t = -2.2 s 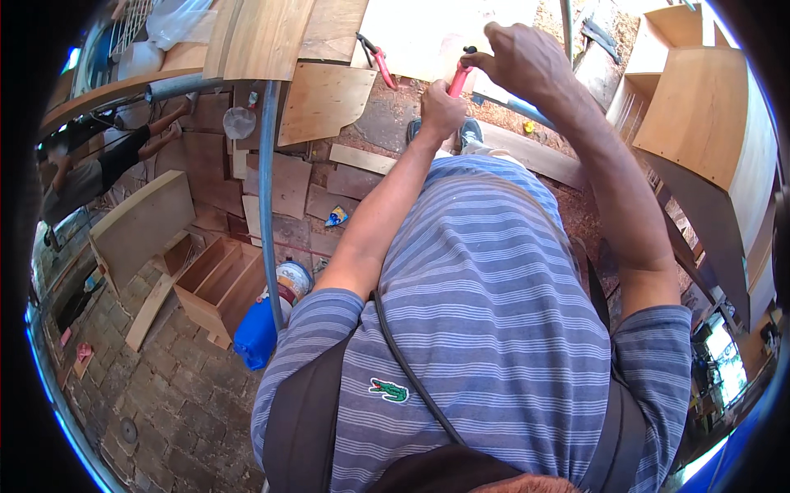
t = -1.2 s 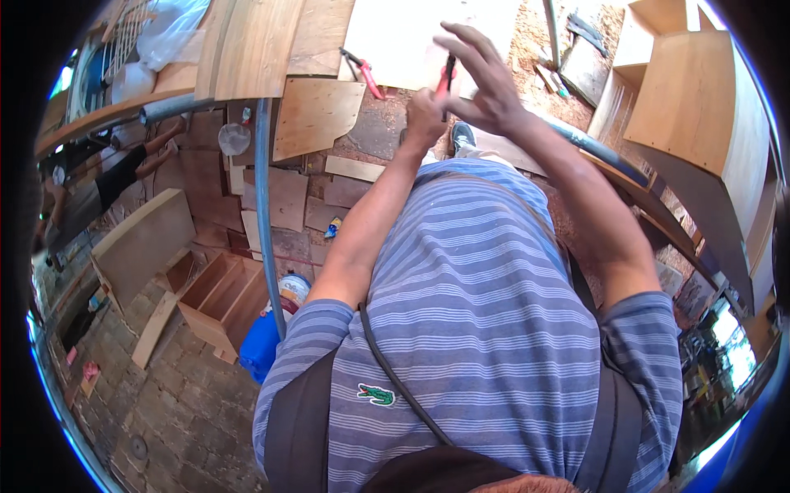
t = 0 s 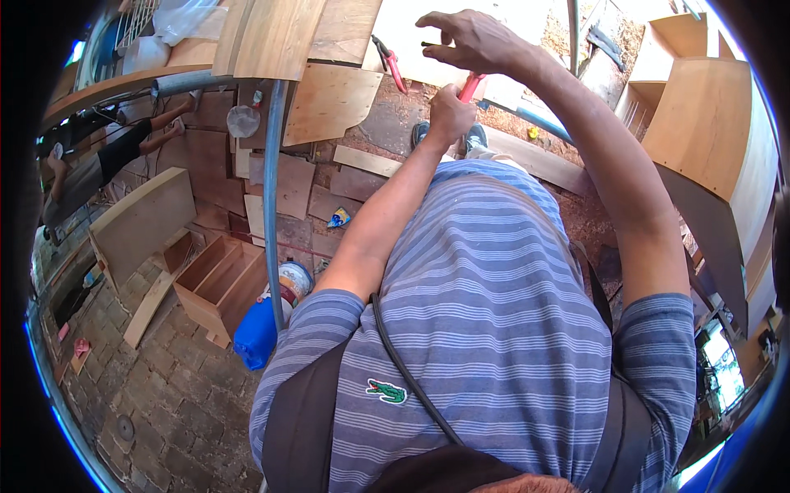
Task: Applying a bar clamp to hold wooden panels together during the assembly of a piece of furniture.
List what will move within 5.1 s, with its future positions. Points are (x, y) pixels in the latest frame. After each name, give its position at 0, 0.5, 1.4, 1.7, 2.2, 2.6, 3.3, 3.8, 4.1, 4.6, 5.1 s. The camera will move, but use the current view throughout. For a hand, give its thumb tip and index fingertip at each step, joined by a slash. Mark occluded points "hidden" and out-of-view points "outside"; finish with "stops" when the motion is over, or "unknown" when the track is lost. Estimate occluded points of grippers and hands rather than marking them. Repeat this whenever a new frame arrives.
left hand: (470, 102)/(463, 99) (471, 104)/(463, 101) (465, 104)/(461, 103) (469, 103)/(461, 101) (467, 101)/(460, 98) (480, 103)/(471, 98) (475, 101)/(471, 102) (484, 98)/(472, 101) (482, 99)/(476, 97) (488, 99)/(482, 95) (490, 99)/(483, 98)
right hand: (429, 52)/(428, 22) (462, 18)/outside (494, 70)/(490, 35) (491, 72)/(493, 36) (488, 67)/(517, 66) (483, 82)/(456, 50) (467, 79)/(469, 53) (466, 62)/(483, 41) (490, 142)/(479, 97) (493, 117)/(479, 78) (513, 68)/(504, 27)

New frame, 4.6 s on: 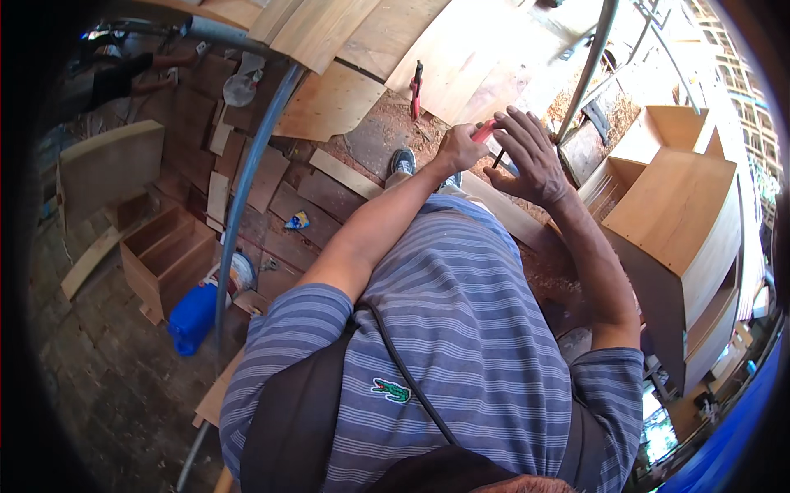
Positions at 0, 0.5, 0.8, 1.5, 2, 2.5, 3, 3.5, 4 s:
right hand: (495, 168)/(497, 132) (526, 131)/(534, 94) (523, 135)/(522, 104) (510, 126)/(536, 133) (510, 136)/(501, 94) (504, 134)/(514, 89) (506, 119)/(527, 104) (514, 110)/(526, 108) (519, 106)/(524, 107)

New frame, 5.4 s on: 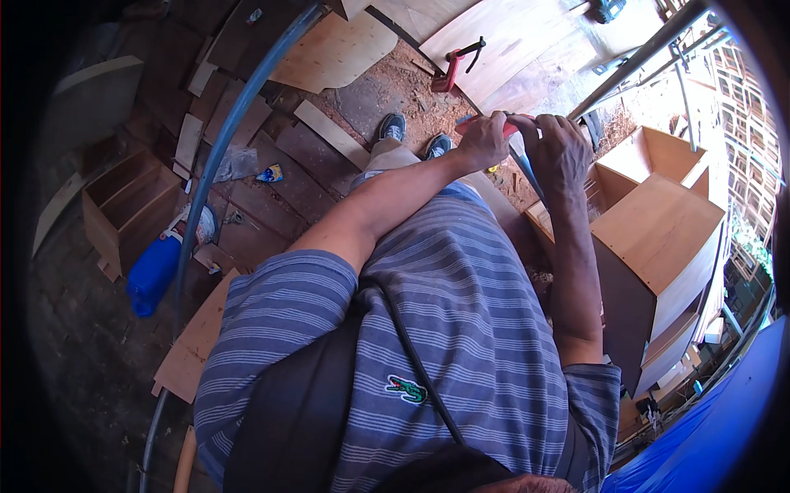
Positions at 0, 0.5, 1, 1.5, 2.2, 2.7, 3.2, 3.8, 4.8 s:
left hand: (507, 138)/(505, 119) (508, 137)/(503, 122) (506, 136)/(502, 122) (509, 138)/(502, 121) (506, 137)/(503, 128) (503, 138)/(500, 127) (494, 142)/(493, 106) (330, 184)/(320, 181) (347, 293)/(344, 291)
right hand: (515, 120)/(540, 130) (519, 99)/(546, 125) (527, 86)/(551, 114) (526, 87)/(550, 92) (532, 85)/(571, 64) (550, 83)/(591, 89) (561, 80)/(599, 74) (625, 189)/(626, 155) (512, 203)/(519, 191)

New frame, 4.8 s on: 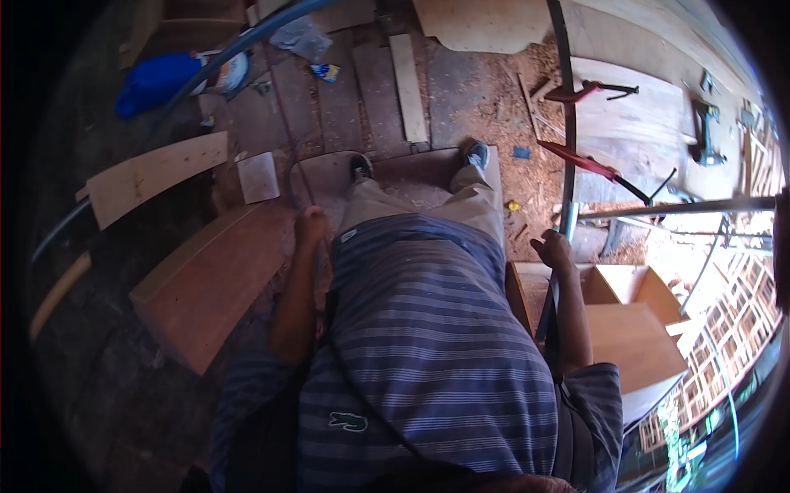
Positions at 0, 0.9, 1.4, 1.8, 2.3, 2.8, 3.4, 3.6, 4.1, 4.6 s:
left hand: (324, 215)/(322, 211) (347, 221)/(337, 218) (351, 230)/(338, 223) unknown
right hand: (532, 242)/(543, 237) (432, 222)/(465, 200) (437, 217)/(468, 203) (433, 211)/(462, 197) (434, 212)/(465, 198) (437, 213)/(460, 194) (441, 217)/(466, 201) stops

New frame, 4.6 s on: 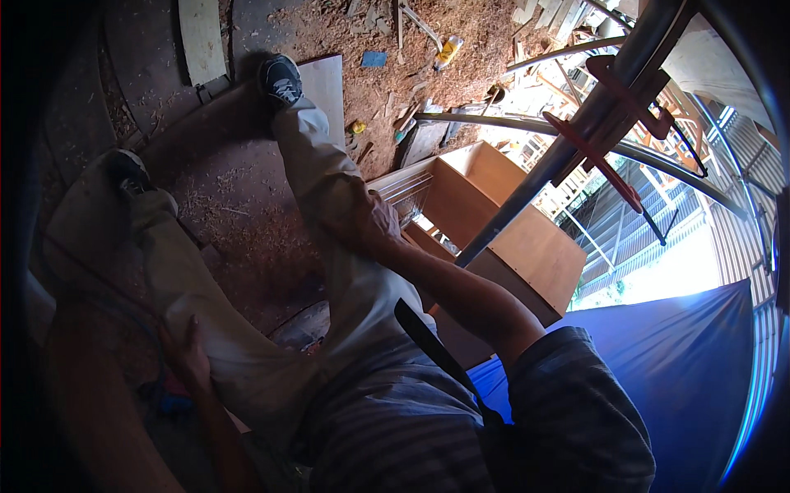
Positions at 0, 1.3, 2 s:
left hand: (192, 321)/(161, 315) (212, 235)/(184, 230) (586, 119)/(588, 105)
right hand: (324, 222)/(352, 177) (517, 192)/(511, 194) (507, 163)/(494, 167)

